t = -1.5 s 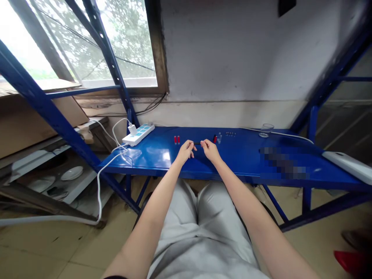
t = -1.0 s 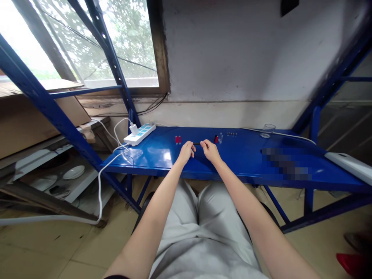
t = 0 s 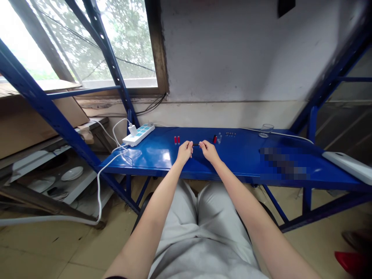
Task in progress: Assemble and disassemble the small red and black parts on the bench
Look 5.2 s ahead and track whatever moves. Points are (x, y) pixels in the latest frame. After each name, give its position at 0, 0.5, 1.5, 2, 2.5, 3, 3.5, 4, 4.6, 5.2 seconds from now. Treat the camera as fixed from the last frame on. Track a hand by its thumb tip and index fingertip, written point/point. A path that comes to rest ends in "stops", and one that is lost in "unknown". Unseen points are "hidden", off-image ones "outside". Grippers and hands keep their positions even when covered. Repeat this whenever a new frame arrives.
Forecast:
small black part: (195, 145) (194, 145) (190, 143) (196, 145) (197, 148) (215, 142) stops
right hand: (200, 142)/(201, 148) (200, 142)/(201, 149) (198, 146)/(197, 146) (196, 147)/(196, 147) (195, 150)/(196, 151) (213, 144)/(214, 145) (215, 144)/(216, 145) (215, 144)/(216, 146) (221, 146)/(220, 146) (219, 145)/(220, 146)

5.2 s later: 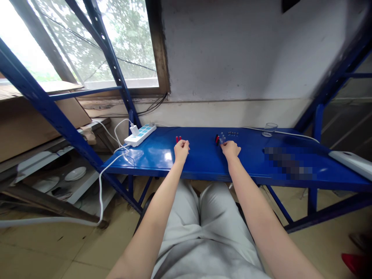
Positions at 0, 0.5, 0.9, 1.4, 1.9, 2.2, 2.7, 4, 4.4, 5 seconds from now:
small red part: (180, 138) (180, 138) (180, 138) (184, 139) (187, 140) (188, 141) (200, 141) (194, 141) (201, 144) (199, 146)
left hand: (188, 141)/(189, 145) (179, 140)/(181, 143) (172, 138)/(177, 140) (185, 139)/(179, 132) (183, 142)/(181, 136) (186, 139)/(188, 140) (198, 140)/(200, 140) (191, 140)/(193, 140) (200, 143)/(201, 144) (198, 144)/(198, 146)
right hand: (221, 145)/(222, 146) (221, 145)/(222, 146) (226, 140)/(226, 137) (215, 143)/(212, 142) (213, 144)/(211, 143) (213, 144)/(210, 143) (206, 142)/(206, 146) (207, 142)/(205, 142) (204, 144)/(202, 144) (201, 148)/(199, 147)

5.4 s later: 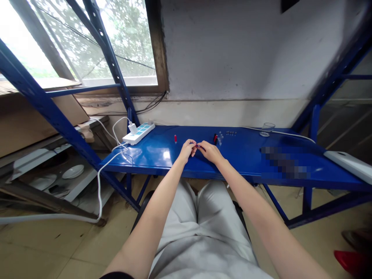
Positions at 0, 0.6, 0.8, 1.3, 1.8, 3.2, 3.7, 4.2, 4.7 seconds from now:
small red part: (197, 146) (206, 143) (216, 141) stops
small red part: (175, 138) (175, 138) (175, 138) (175, 138) (175, 138) (175, 138) (180, 139) (185, 139) (195, 145)
left hand: (196, 144)/(195, 144) (197, 143)/(194, 144) (198, 143)/(195, 145) (198, 144)/(195, 146) (198, 144)/(196, 146) (164, 129)/(163, 128) (179, 135)/(177, 132) (184, 134)/(185, 139) (193, 139)/(196, 144)
right hand: (199, 147)/(196, 147) (205, 145)/(206, 146) (215, 144)/(215, 145) (216, 145)/(217, 147) (216, 145)/(217, 147) (221, 140)/(224, 135) (208, 143)/(205, 139) (204, 145)/(202, 142) (199, 146)/(199, 146)

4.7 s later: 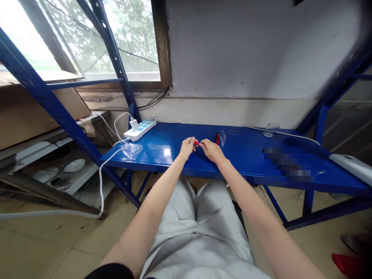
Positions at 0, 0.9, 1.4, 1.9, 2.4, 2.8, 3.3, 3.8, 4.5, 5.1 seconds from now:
small red part: (196, 143) (196, 143) (188, 137) (196, 144) (196, 144) (197, 144) (196, 143) (194, 145) (197, 140) (201, 142)
left hand: (195, 138)/(197, 142) (194, 136)/(196, 142) (193, 137)/(192, 139) (198, 147)/(196, 148) (194, 145)/(194, 142) (188, 143)/(190, 141) (195, 145)/(198, 141) (193, 145)/(194, 143) (194, 140)/(194, 139) (198, 142)/(200, 139)

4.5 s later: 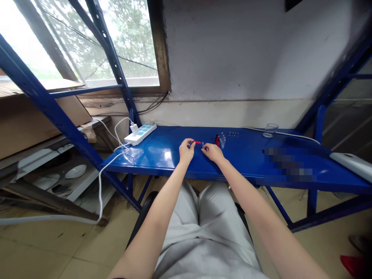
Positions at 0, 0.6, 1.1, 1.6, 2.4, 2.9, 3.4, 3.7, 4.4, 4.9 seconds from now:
small red part: (198, 143) (201, 144) (204, 144) (202, 146) (197, 144) (188, 139) (178, 140) stops
clear plastic cap: (203, 146) hidden hidden hidden hidden hidden hidden hidden (179, 144) (179, 144)
left hand: (194, 143)/(194, 141) (198, 144)/(200, 142) (202, 148)/(205, 140) (200, 147)/(199, 144) (200, 146)/(199, 148) (190, 143)/(188, 144) (180, 144)/(178, 144) (180, 144)/(177, 145) (211, 150)/(216, 141) (217, 149)/(220, 143)
right hand: (203, 150)/(203, 150) (206, 150)/(206, 149) (206, 148)/(207, 148) (204, 149)/(204, 149) (201, 149)/(200, 147) (203, 148)/(201, 146) (204, 148)/(201, 147) (205, 145)/(204, 145) (231, 143)/(231, 140) (224, 147)/(225, 147)

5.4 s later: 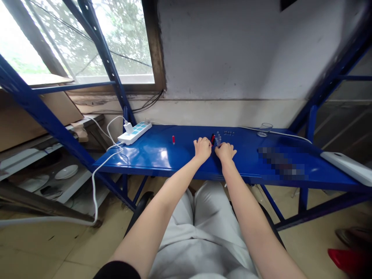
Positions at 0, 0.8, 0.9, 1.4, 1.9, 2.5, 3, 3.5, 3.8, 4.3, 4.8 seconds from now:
small red part: (212, 143) (200, 145) (201, 144) (202, 144) (201, 144) (204, 142) (206, 142) (205, 143) (204, 143) (205, 147) (205, 147)
left hand: (210, 145)/(211, 147) (197, 144)/(198, 145) (197, 144)/(198, 145) (197, 144)/(198, 145) (196, 143)/(197, 144) (197, 146)/(204, 139) (199, 149)/(206, 139) (198, 149)/(205, 140) (200, 145)/(202, 141) (203, 146)/(203, 145) (203, 147)/(204, 146)
right hand: (218, 147)/(219, 146) (219, 147)/(218, 147) (216, 147)/(216, 148) (207, 149)/(207, 150) (206, 149)/(207, 150) stops

